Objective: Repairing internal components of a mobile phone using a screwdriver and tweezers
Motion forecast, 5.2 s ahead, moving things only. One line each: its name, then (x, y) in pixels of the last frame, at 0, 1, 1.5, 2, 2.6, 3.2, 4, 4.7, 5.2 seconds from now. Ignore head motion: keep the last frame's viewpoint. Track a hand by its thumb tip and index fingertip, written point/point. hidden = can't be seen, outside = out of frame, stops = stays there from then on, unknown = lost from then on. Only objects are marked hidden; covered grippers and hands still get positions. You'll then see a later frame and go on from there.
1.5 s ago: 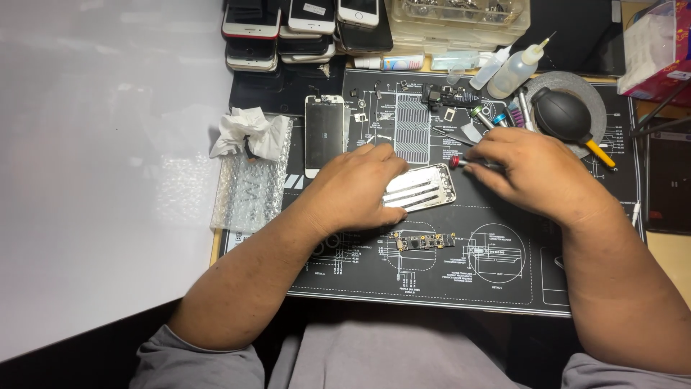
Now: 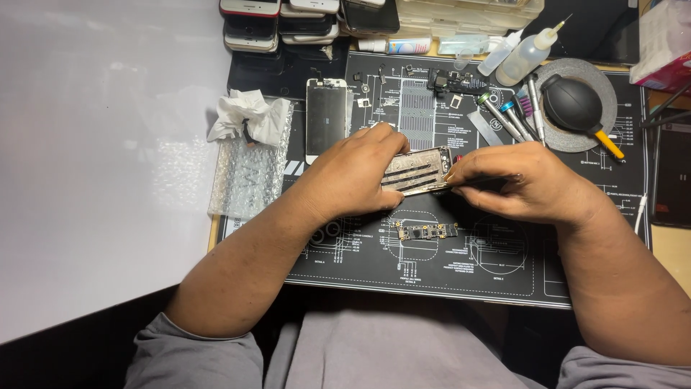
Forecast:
red-capped silver screwdriver: (462, 159) (462, 159) (462, 159) (462, 159) (462, 159) (462, 159) (515, 119) (442, 160) (441, 161)
black tweezers: (449, 187) (454, 143) (441, 131) (534, 95) (519, 114) (493, 136) stops
left hand: (395, 196)/(401, 156) (396, 205)/(394, 162) (404, 208)/(394, 159) (395, 206)/(402, 165) (402, 212)/(417, 166) (410, 183)/(412, 172) (412, 169)/(412, 164) (386, 200)/(423, 146) (387, 200)/(423, 146)
right hand: (461, 194)/(451, 184) (445, 149)/(439, 143) (426, 128)/(423, 124) (499, 109)/(511, 89) (502, 135)/(500, 122) (509, 142)/(510, 135) (514, 126)/(517, 113) (443, 168)/(447, 115) (442, 168)/(444, 117)

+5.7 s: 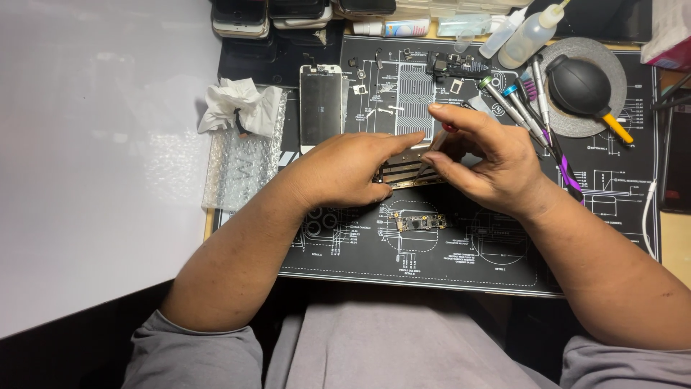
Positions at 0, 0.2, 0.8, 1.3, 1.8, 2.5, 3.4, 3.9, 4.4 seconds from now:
red-capped silver screwdriver: (434, 150) (427, 153) (423, 156) (422, 155) (427, 156) (476, 107) (456, 88) (453, 87) (461, 88)
left hand: (386, 190)/(422, 134) (385, 190)/(423, 133) (384, 188)/(424, 135) (385, 189)/(418, 135) (387, 192)/(419, 136) (393, 187)/(417, 137) (377, 131)/(404, 116) (381, 135)/(415, 125) (382, 129)/(404, 125)
right hand: (430, 160)/(435, 109) (426, 152)/(423, 113) (431, 143)/(417, 109) (421, 157)/(417, 114) (421, 167)/(414, 118) (466, 126)/(522, 48) (447, 96)/(450, 71) (442, 95)/(445, 84) (452, 94)/(456, 83)

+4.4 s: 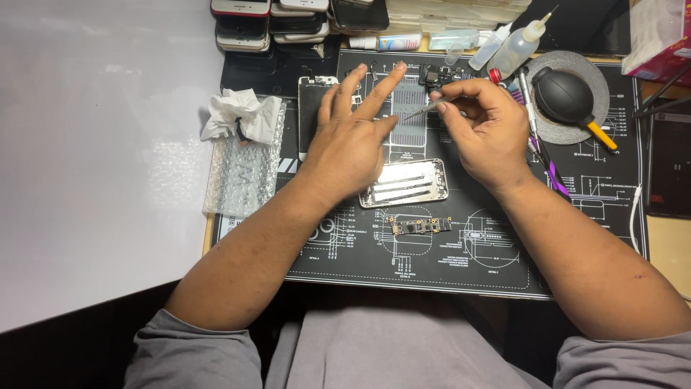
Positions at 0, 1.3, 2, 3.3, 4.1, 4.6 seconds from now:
open metal phone housing: (403, 184) (414, 168) stops
red-capped silver screwdriver: (449, 97) (451, 140) (431, 151) (423, 157) (421, 161) (431, 152)
left hand: (376, 137)/(397, 133) (378, 183)/(379, 158) (383, 184)/(383, 159) (386, 183)/(396, 144) (387, 183)/(395, 144) (385, 185)/(401, 128)
right hand: (441, 103)/(444, 92) (444, 158)/(461, 97) (430, 166)/(433, 114) (421, 158)/(415, 128) (420, 164)/(411, 133) (428, 163)/(432, 114)

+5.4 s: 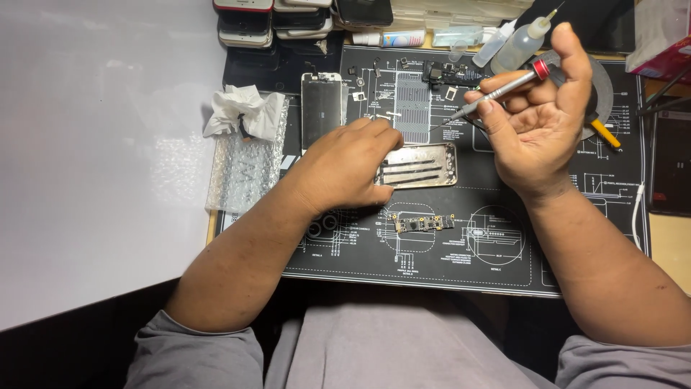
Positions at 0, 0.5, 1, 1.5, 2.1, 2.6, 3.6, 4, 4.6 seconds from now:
red-capped silver screwdriver: (498, 93) (453, 99) (453, 101) (468, 98) (458, 137) (456, 142) (465, 127) (454, 119) (466, 126)
left hand: (386, 192)/(394, 150) (376, 128)/(390, 109) (377, 138)/(410, 124) (386, 125)/(395, 118) (403, 147)/(394, 147) (401, 166)/(407, 150) (402, 201)/(412, 151) stops
right hand: (487, 99)/(562, 36) (446, 97)/(479, 84) (446, 99)/(476, 84) (463, 95)/(495, 79) (472, 140)/(472, 130) (490, 128)/(491, 120) (489, 122)/(499, 119) (460, 134)/(468, 125) (471, 135)/(475, 118)

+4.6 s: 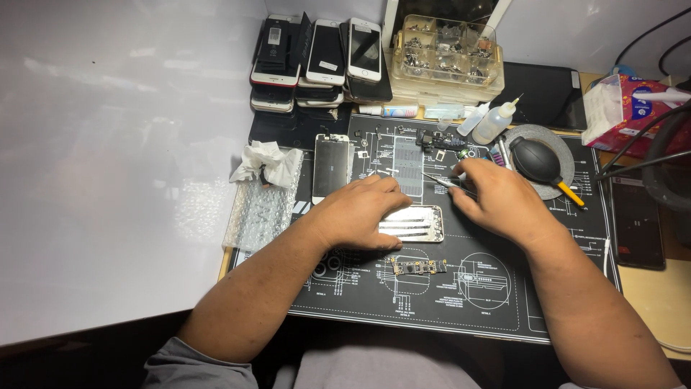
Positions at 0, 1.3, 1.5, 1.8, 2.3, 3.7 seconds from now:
open metal phone housing: (406, 224) (406, 224) (406, 224) (406, 224) (406, 224) (418, 200)
left hand: (398, 246)/(405, 204) (399, 244)/(410, 205) (399, 244)/(410, 204) (397, 244)/(409, 204) (394, 236)/(406, 198) (398, 216)/(411, 149)
right hand: (458, 192)/(461, 178) outside/(661, 353) (661, 361)/(627, 388) (483, 251)/(459, 251) (483, 183)/(486, 180) (446, 196)/(442, 191)

